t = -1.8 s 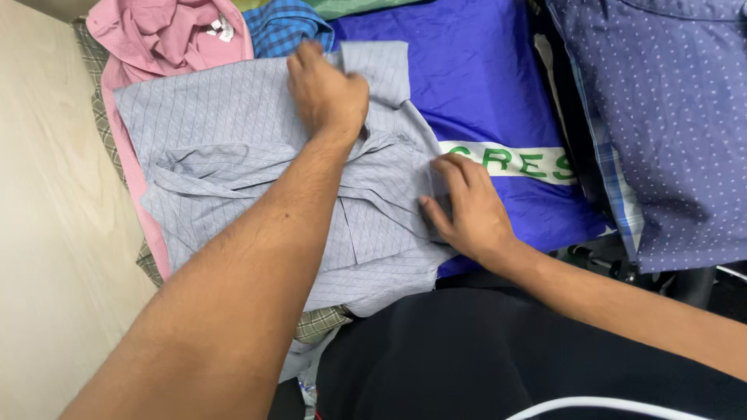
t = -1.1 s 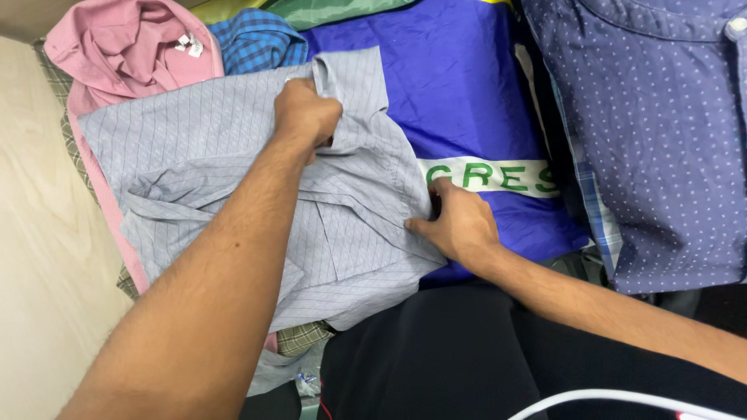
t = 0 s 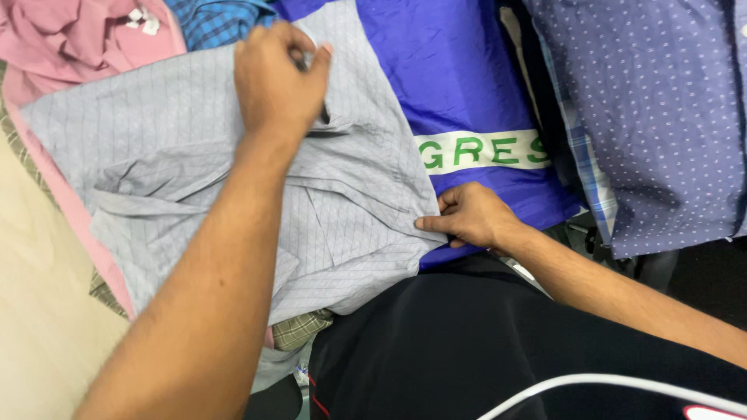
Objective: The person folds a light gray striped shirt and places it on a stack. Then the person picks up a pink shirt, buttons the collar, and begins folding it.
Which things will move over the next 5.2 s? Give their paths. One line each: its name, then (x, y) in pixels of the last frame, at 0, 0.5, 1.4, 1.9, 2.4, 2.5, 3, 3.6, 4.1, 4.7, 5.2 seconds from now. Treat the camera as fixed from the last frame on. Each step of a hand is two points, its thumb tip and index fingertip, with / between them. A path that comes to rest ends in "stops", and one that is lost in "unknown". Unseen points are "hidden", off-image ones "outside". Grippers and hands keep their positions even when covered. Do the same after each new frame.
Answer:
light gray striped shirt: (286, 181) (281, 201) (284, 186) (291, 192) (288, 185) (287, 192) (266, 221) (277, 224) (258, 284) (271, 227) (283, 203)
left hand: (324, 51)/(303, 50) (313, 122)/(291, 115) (308, 194)/(288, 170) (239, 245)/(234, 225) (239, 271)/(239, 232) (235, 263)/(223, 231) outside outside outside/(8, 191) outside outside
right hand: (420, 223)/(432, 221) (443, 231)/(454, 230) (362, 164)/(364, 112) (354, 170)/(347, 124) (349, 172)/(342, 157) (347, 178)/(339, 160) (351, 192)/(334, 160) (347, 196)/(338, 156) (63, 167)/(23, 133) (319, 168)/(311, 147) (322, 155)/(307, 142)

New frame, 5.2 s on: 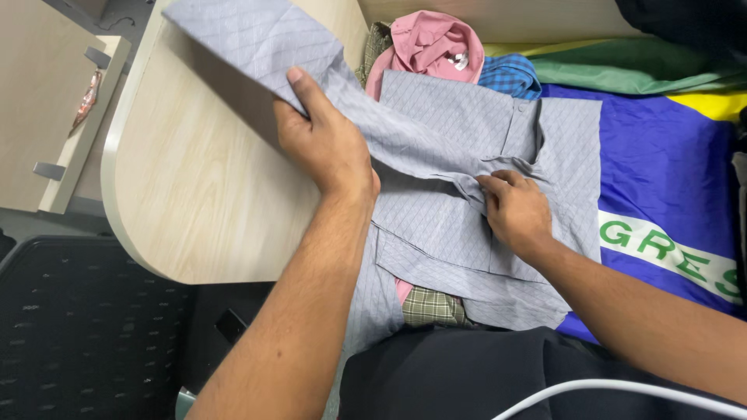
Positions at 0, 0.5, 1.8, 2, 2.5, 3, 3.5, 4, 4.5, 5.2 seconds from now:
light gray striped shirt: (467, 201) (460, 206) (450, 196) (443, 197) (454, 200) (446, 202) (445, 205) (444, 201) (462, 210) (477, 218)
left hand: (293, 73)/(310, 67) (360, 45)/(385, 37) (556, 212)/(535, 213) (590, 178)/(566, 191) (481, 184)/(473, 177) (475, 208)/(469, 194) (515, 231)/(514, 207) (394, 218)/(367, 198) (376, 211)/(349, 201) (404, 209)/(398, 178)
right hand: (489, 193)/(479, 180) (460, 218)/(470, 178) outside/(664, 127) (720, 121)/(612, 132) (608, 163)/(600, 146) (534, 223)/(560, 190) (562, 202)/(581, 186) (511, 230)/(510, 192) (490, 232)/(477, 219) (514, 215)/(503, 202)

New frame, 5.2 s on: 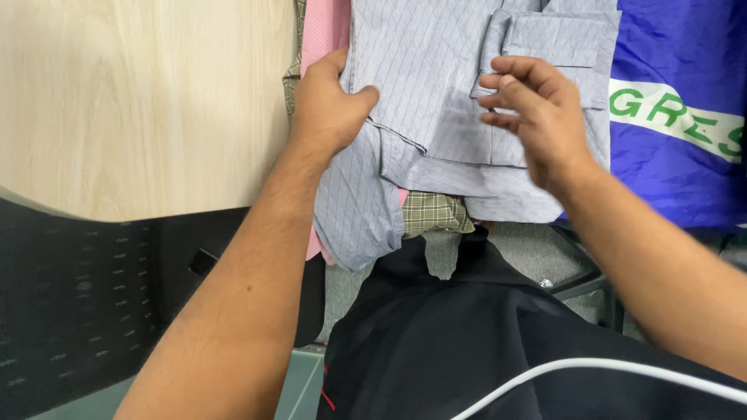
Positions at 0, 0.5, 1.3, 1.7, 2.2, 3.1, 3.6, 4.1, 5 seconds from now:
light gray striped shirt: (461, 93) (510, 94) (491, 86) (486, 95) (483, 94) (489, 87) (498, 87) (489, 94) (491, 95)
left hand: (372, 89)/(362, 50) (466, 82)/(445, 7) (447, 214)/(437, 208) (419, 184)/(410, 164) (411, 185)/(397, 171) (402, 181)/(384, 168) (429, 114)/(415, 101) unknown
right hand: (506, 84)/(494, 71) (531, 68)/(477, 76) (537, 60)/(524, 52) (502, 108)/(536, 78) (505, 107)/(497, 84) (517, 90)/(518, 98) outside (506, 13)/(498, 7) (521, 6)/outside

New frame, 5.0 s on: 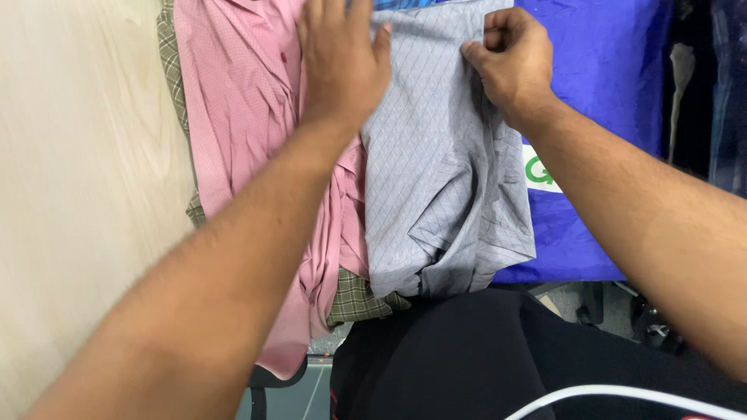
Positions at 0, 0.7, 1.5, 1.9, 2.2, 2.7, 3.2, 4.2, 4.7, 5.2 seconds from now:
light gray striped shirt: (444, 149) (461, 158) (445, 192) (475, 161) (493, 131) (463, 145) (452, 154) (434, 166) (420, 161) (441, 169)
left hand: (388, 31)/outside (444, 184)/(434, 180) (481, 228)/(497, 228) (455, 259)/(437, 210) (469, 235)/(447, 194) (518, 246)/(503, 188) (521, 247)/(518, 220) (556, 251)/(551, 230) (459, 234)/(444, 184) (466, 220)/(455, 194)
right hand: (469, 41)/(484, 27) (513, 198)/(516, 205) (526, 285)/(479, 293) (655, 259)/(670, 234) outside outside (560, 224)/(553, 225) (622, 143)/(563, 129) (655, 144)/(589, 115) (483, 193)/(486, 138)

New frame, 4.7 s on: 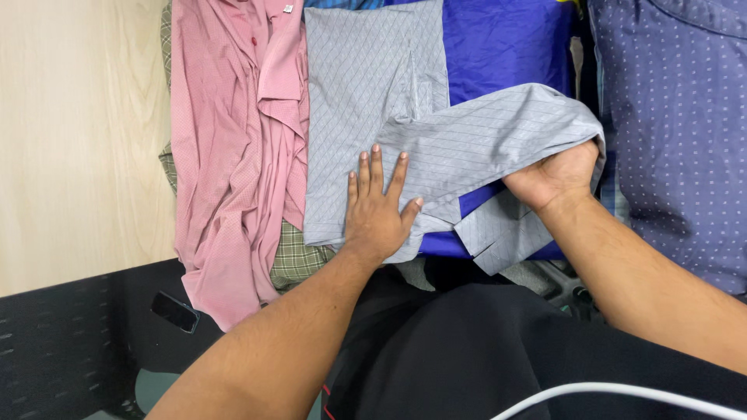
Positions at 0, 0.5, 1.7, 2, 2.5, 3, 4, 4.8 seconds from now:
light gray striped shirt: (379, 131) (392, 132) (416, 120) (406, 108) (418, 118) (417, 116) (407, 119) (398, 126)
left hand: (420, 199)/(403, 153) (422, 183)/(415, 163) (280, 140)/(255, 136) (410, 128)/(419, 120) (487, 100)/(487, 99) (488, 87)/(487, 90) (426, 163)/(425, 120) (253, 141)/(227, 111)
right hand: (576, 104)/(519, 84) (420, 145)/(419, 97) (416, 161)/(449, 119) (463, 189)/(479, 144) (497, 195)/(498, 179) (490, 203)/(494, 190) (478, 180)/(498, 186) (449, 156)/(466, 115)

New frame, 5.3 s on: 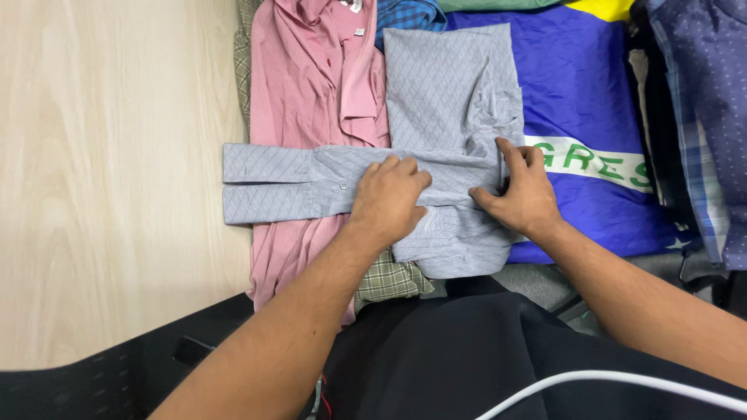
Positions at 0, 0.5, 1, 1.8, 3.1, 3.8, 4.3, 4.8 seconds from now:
left hand: (413, 205)/(420, 186) (409, 162)/(394, 150) (389, 145)/(384, 137) (378, 206)/(363, 199) (455, 200)/(436, 170) (421, 225)/(406, 199) (424, 216)/(404, 186) (451, 209)/(434, 163)
right hand: (473, 196)/(503, 137) (469, 210)/(499, 137) (460, 215)/(503, 137) (451, 228)/(496, 125) (615, 112)/(517, 115) (529, 156)/(497, 150) (520, 173)/(507, 163) (530, 166)/(525, 144)

